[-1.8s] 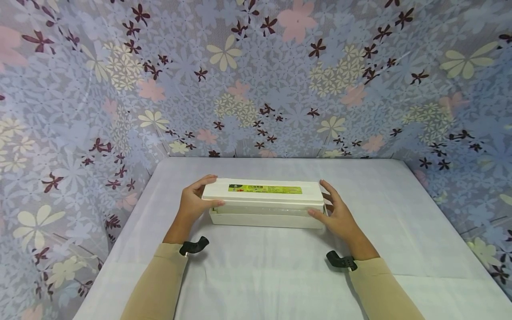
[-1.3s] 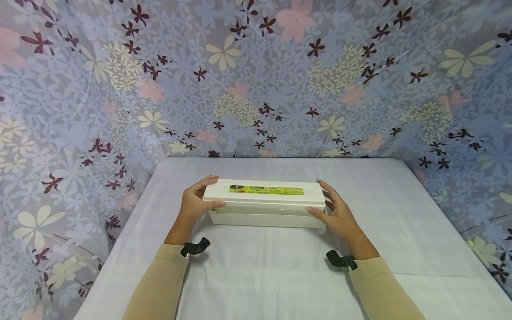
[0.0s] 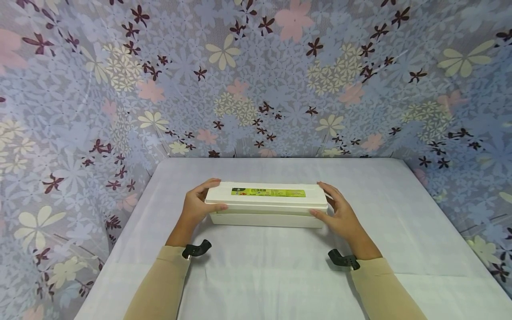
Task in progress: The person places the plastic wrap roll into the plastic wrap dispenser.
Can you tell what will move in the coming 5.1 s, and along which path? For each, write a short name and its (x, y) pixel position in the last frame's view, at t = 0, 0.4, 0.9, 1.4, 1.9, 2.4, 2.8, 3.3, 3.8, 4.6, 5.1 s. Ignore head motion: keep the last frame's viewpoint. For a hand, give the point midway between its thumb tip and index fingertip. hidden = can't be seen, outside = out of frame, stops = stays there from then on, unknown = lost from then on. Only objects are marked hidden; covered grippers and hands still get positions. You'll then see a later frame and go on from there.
right hand: (320, 197) (320, 197) (320, 198) (319, 198) (314, 190) stops

